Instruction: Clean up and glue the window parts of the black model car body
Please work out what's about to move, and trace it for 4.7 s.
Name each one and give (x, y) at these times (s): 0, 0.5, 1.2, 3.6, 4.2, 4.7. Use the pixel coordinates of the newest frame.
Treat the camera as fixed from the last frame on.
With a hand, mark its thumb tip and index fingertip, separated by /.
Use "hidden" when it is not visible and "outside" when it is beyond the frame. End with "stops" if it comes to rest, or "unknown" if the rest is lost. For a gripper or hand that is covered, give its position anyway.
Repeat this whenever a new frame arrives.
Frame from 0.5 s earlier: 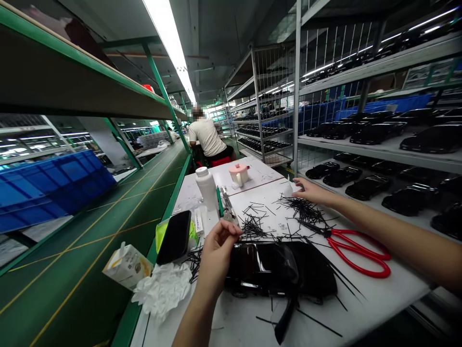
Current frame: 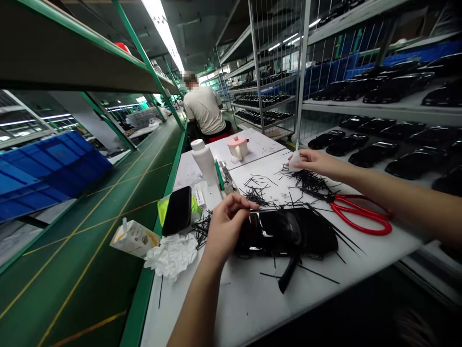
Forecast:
small white glue bottle with nozzle: (295, 160) (308, 176) (296, 157) (292, 158) stops
left hand: (251, 209)/(247, 209) (253, 208)/(251, 208) (241, 205)/(238, 204) (236, 196)/(233, 196) (242, 193)/(237, 195) (233, 200)/(234, 202)
right hand: (291, 165)/(288, 163) (306, 181)/(303, 178) (290, 157)/(291, 155) unknown

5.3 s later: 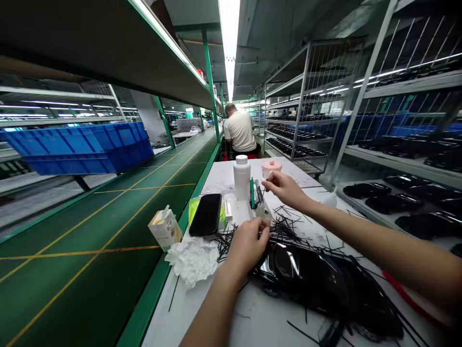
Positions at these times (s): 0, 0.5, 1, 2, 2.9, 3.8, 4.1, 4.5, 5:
thin metal pick tool: (264, 189) (273, 181) (349, 238) (355, 290) (337, 302) (356, 288) (361, 265) (267, 189) (258, 192)
left hand: (266, 228)/(270, 232) (267, 229)/(270, 234) (270, 227)/(272, 232) (273, 225)/(271, 227) (276, 224)/(270, 225) (276, 224)/(271, 226) (272, 224)/(270, 227) (267, 228)/(269, 232) (267, 230)/(270, 235)
right hand: (258, 186)/(262, 190) (276, 165)/(285, 173) (369, 219)/(375, 233) (363, 296)/(371, 305) (348, 326)/outside (380, 309)/(390, 330) (377, 274)/(386, 295) (267, 189)/(273, 191) (255, 196)/(261, 198)

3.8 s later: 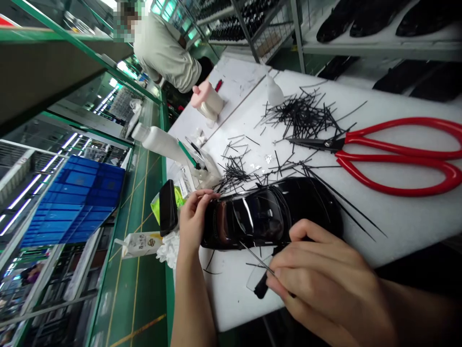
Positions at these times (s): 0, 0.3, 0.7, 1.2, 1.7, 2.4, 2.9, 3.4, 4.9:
thin metal pick tool: (261, 261) (224, 277) (164, 176) (177, 173) (173, 178) (164, 188) (271, 266) (266, 261) (260, 254)
left hand: (211, 195)/(213, 196) (207, 199)/(212, 198) (205, 205)/(213, 203) (207, 207)/(216, 205) (206, 207)/(217, 205) (207, 205)/(216, 204) (210, 199)/(216, 199) (213, 196)/(216, 196) (213, 194)/(216, 193)
right hand: (283, 279)/(286, 306) (232, 295)/(248, 315) (166, 175)/(169, 175) (177, 179)/(185, 176) (170, 176)/(180, 174) (133, 162)/(168, 165) (284, 254)/(296, 275) (281, 264)/(284, 285) (265, 268)/(290, 298)

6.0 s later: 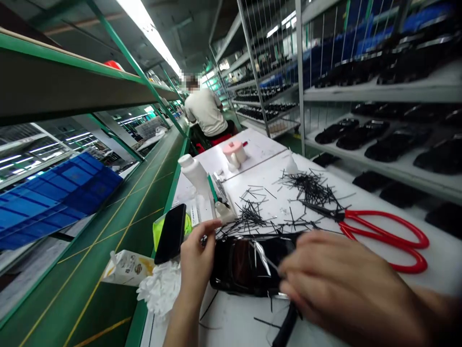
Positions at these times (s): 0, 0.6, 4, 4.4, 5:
small white glue bottle with nozzle: (290, 165) (290, 165) (327, 229) (336, 242) (356, 268)
thin metal pick tool: (271, 264) (208, 201) hidden hidden hidden
left hand: (217, 229)/(221, 225) (210, 235)/(202, 222) (249, 266)/(238, 262) (259, 272)/(244, 273) (261, 275)/(250, 274)
right hand: (283, 277)/(289, 300) (207, 195)/(216, 197) (285, 248)/(290, 222) unknown

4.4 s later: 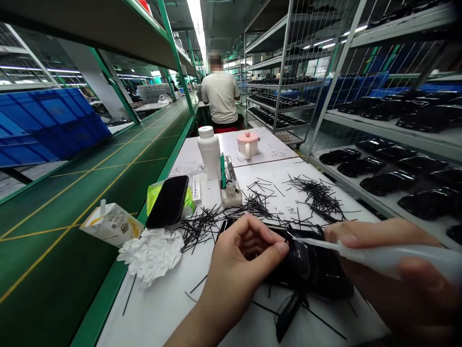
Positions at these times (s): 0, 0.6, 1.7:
small white glue bottle with nozzle: (373, 239) (396, 258) (389, 255)
left hand: (292, 247)/(272, 246) (293, 251)/(280, 248) (292, 249)/(282, 249)

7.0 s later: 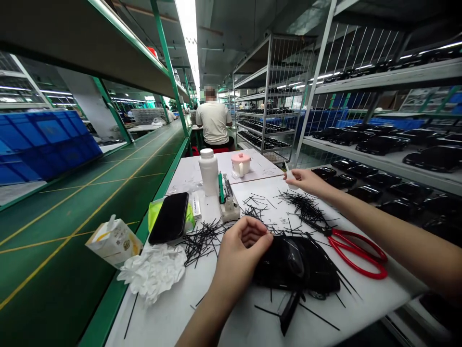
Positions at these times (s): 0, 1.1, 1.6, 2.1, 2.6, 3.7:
small white glue bottle with nozzle: (291, 179) (304, 181) stops
long black tweezers: hidden hidden (382, 223) (353, 253) stops
left hand: (276, 235)/(267, 237) (281, 242)/(262, 242) (280, 238)/(261, 242) (281, 237)/(260, 244) (280, 236)/(260, 245) (283, 243)/(262, 247)

